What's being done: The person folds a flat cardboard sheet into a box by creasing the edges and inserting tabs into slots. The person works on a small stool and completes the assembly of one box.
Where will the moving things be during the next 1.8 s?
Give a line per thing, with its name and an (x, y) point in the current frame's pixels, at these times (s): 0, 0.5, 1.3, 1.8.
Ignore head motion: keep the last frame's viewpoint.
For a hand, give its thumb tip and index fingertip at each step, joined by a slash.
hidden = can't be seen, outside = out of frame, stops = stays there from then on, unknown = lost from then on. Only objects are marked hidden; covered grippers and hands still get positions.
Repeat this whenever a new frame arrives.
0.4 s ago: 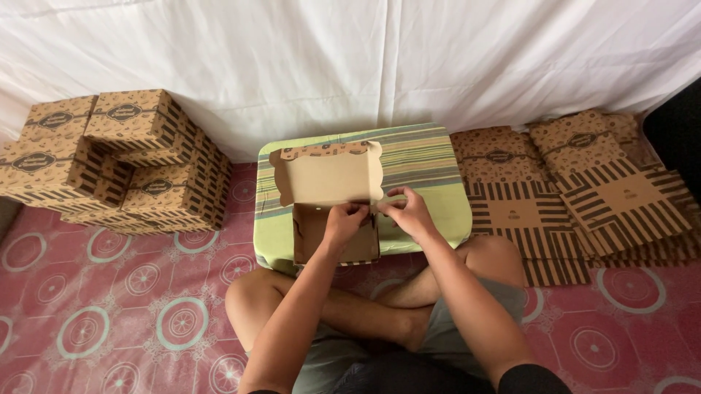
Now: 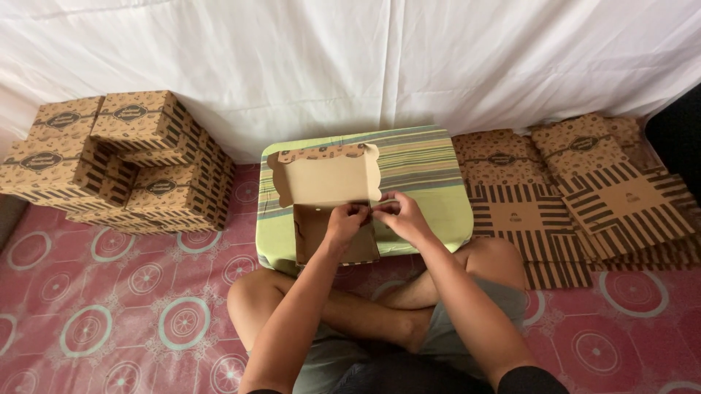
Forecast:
open brown cardboard box: (330, 206) (337, 202) (364, 190) (358, 191)
left hand: (369, 207)/(368, 209) (366, 224)/(373, 215) (346, 223)/(334, 223) (344, 228)/(341, 226)
right hand: (373, 215)/(378, 201) (367, 209)/(379, 204) (400, 185)/(407, 190) (370, 193)/(384, 183)

